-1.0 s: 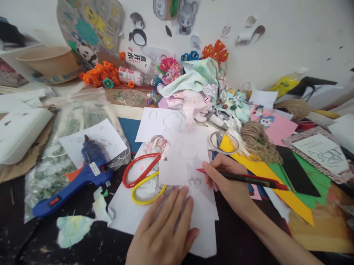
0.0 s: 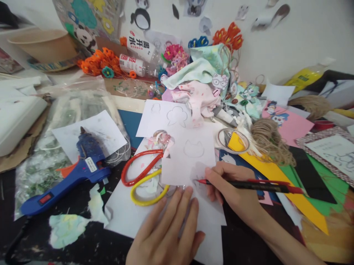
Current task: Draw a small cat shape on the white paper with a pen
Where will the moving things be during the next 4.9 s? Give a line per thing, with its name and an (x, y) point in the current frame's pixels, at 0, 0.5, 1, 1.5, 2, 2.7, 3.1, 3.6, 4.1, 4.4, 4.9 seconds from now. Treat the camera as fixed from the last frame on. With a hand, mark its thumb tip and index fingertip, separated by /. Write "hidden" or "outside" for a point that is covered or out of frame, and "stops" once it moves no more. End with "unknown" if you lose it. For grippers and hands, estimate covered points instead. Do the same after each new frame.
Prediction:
red and black pen: (250, 185) (248, 185) (246, 184) (246, 184) (246, 184) (248, 180) (243, 178) stops

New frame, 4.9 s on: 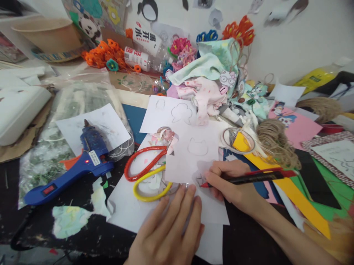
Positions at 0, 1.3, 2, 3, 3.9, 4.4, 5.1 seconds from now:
red and black pen: (249, 179) (250, 179) (250, 178) (287, 189) (266, 216) stops
right hand: (204, 173)/(218, 191) (205, 174)/(220, 193) (208, 175)/(223, 193) (225, 164)/(232, 188) (212, 180)/(221, 208) stops

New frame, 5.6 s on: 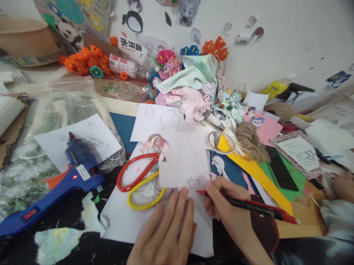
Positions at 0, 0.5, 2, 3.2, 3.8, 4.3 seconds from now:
red and black pen: (246, 205) (247, 205) outside (231, 175) stops
left hand: (191, 221)/(192, 200) (191, 221)/(192, 200) outside (192, 220)/(197, 206) stops
right hand: (205, 182)/(211, 205) (206, 179)/(212, 202) outside (196, 172)/(208, 187) stops

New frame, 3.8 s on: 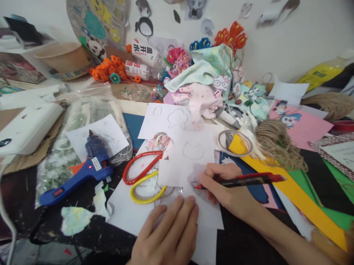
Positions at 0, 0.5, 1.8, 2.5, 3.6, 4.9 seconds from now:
red and black pen: (239, 183) (240, 182) (239, 180) (237, 179) (157, 197) (171, 229)
left hand: (190, 222)/(198, 208) (190, 223)/(198, 209) (190, 224)/(197, 209) (190, 225)/(198, 211) (184, 205)/(188, 202) (188, 201)/(194, 212)
right hand: (198, 174)/(212, 192) (198, 173)/(211, 192) (199, 175)/(213, 193) (199, 176)/(215, 195) (207, 202)/(204, 155) (196, 203)/(186, 165)

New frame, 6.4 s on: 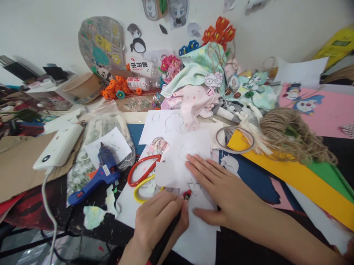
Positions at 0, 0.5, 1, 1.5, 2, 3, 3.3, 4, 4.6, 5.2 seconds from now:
red and black pen: (168, 230) (167, 230) (168, 228) (167, 227) (168, 229) (154, 202) (154, 219) (158, 224) (157, 225) (185, 260)
left hand: (182, 202)/(188, 213) (181, 200)/(187, 211) (183, 200)/(188, 209) (182, 199)/(187, 208) (183, 201)/(188, 213) (176, 197)/(176, 201) (175, 200)/(175, 211) (181, 201)/(181, 214) (181, 199)/(181, 213) (206, 245)/outside
right hand: (197, 204)/(184, 167) (198, 205)/(185, 167) (198, 206)/(186, 166) (197, 206)/(186, 166) (196, 205)/(185, 166) (199, 182)/(188, 163) (188, 201)/(182, 164) (191, 198)/(180, 164) (191, 197)/(181, 164) (213, 217)/(180, 216)

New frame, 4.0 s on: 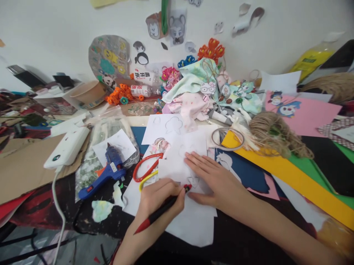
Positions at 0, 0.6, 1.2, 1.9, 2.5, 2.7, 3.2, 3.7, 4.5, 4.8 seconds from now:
red and black pen: (163, 209) (163, 210) (188, 230) (219, 166) (236, 170) (233, 169) (225, 172) (225, 174) (224, 174) (220, 178)
left hand: (183, 189)/(183, 200) (183, 188)/(183, 200) (204, 218)/(186, 243) (184, 220)/(193, 212) (180, 202)/(188, 197) (178, 200)/(188, 195) stops
right hand: (191, 191)/(181, 161) (191, 191)/(181, 160) (209, 196)/(183, 193) (195, 157)/(194, 152) (196, 154)/(205, 165) (194, 155)/(201, 161) (190, 165)/(201, 182) (190, 167)/(202, 184) (190, 168)/(203, 185) (187, 167)/(191, 168)

